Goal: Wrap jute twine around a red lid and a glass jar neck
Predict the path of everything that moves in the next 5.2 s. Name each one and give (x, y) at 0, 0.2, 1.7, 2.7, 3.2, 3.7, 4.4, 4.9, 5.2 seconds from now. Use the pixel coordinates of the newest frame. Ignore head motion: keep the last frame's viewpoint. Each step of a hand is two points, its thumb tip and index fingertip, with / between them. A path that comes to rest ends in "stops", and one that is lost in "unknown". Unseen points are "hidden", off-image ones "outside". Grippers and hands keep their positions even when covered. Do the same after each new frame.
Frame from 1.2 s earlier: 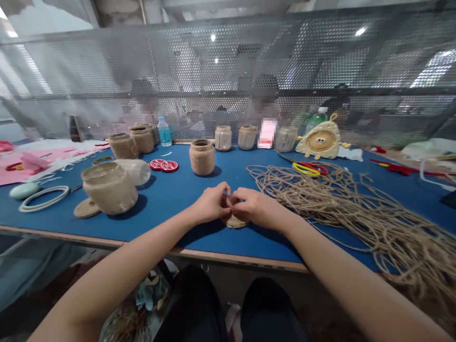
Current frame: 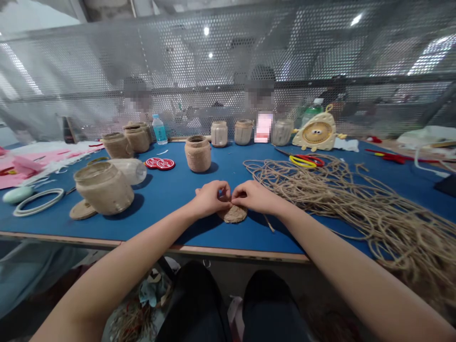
left hand: (230, 205)/(229, 198) (231, 204)/(232, 199) (230, 205)/(230, 205) (230, 210)/(230, 213) (229, 210)/(230, 214) (232, 206)/(229, 205) (229, 203)/(223, 189) (232, 207)/(224, 190) (233, 206)/(228, 198)

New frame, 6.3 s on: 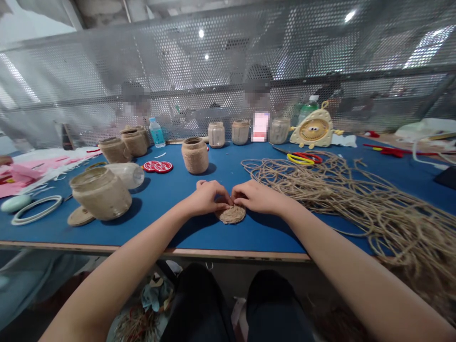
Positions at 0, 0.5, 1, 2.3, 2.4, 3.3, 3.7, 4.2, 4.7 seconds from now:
left hand: (229, 207)/(230, 205) (229, 207)/(228, 207) (228, 207)/(229, 207) (226, 206)/(224, 198) (224, 205)/(220, 194) (231, 209)/(221, 194) (229, 208)/(224, 194) (230, 207)/(228, 205) (229, 206)/(227, 211)
right hand: (238, 201)/(235, 205) (238, 206)/(240, 212) (233, 195)/(232, 196) (232, 206)/(232, 210) (229, 206)/(229, 210) (227, 202)/(226, 201) (231, 201)/(229, 202) (234, 201)/(232, 205) (235, 199)/(233, 202)

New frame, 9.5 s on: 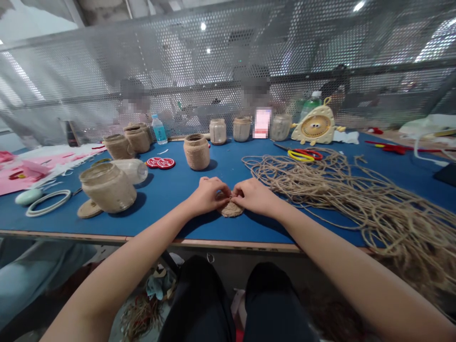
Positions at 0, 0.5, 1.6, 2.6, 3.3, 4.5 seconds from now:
left hand: (229, 200)/(229, 198) (231, 201)/(231, 202) (231, 201)/(227, 196) (216, 194)/(216, 195) (216, 195)/(218, 194) (221, 212)/(219, 200)
right hand: (234, 198)/(234, 201) (239, 200)/(233, 201) (238, 197)/(235, 202) (237, 197)/(232, 191) (229, 199)/(227, 201) (236, 199)/(231, 203)

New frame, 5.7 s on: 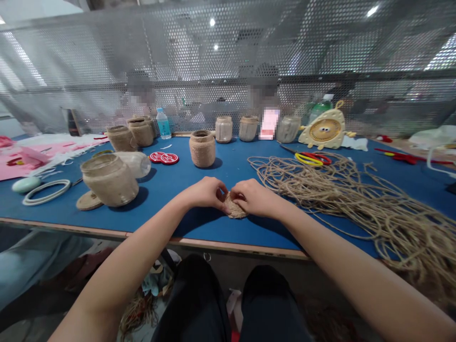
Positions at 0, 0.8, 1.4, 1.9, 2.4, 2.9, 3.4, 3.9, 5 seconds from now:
left hand: (230, 214)/(227, 197) (227, 200)/(231, 204) (224, 200)/(228, 201) (223, 194)/(226, 194) (222, 189)/(226, 190) (222, 189)/(226, 189) (225, 196)/(229, 197) (225, 199)/(229, 201) (223, 202)/(228, 204)

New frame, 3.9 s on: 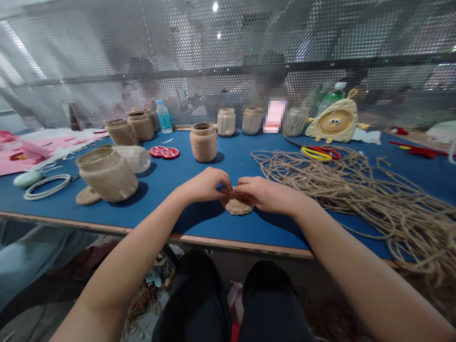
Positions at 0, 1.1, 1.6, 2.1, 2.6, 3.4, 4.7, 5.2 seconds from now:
left hand: (227, 195)/(231, 197) (224, 198)/(230, 200) (227, 199)/(230, 200) (228, 202)/(231, 203) (227, 202)/(229, 203) (232, 196)/(230, 194) (232, 195)/(231, 195) (225, 191)/(228, 186)
right hand: (243, 198)/(235, 202) (240, 196)/(232, 200) (236, 193)/(234, 199) (237, 198)/(236, 203) (240, 197)/(236, 201) (241, 195)/(236, 196) (242, 191)/(239, 191) (243, 184)/(237, 188)

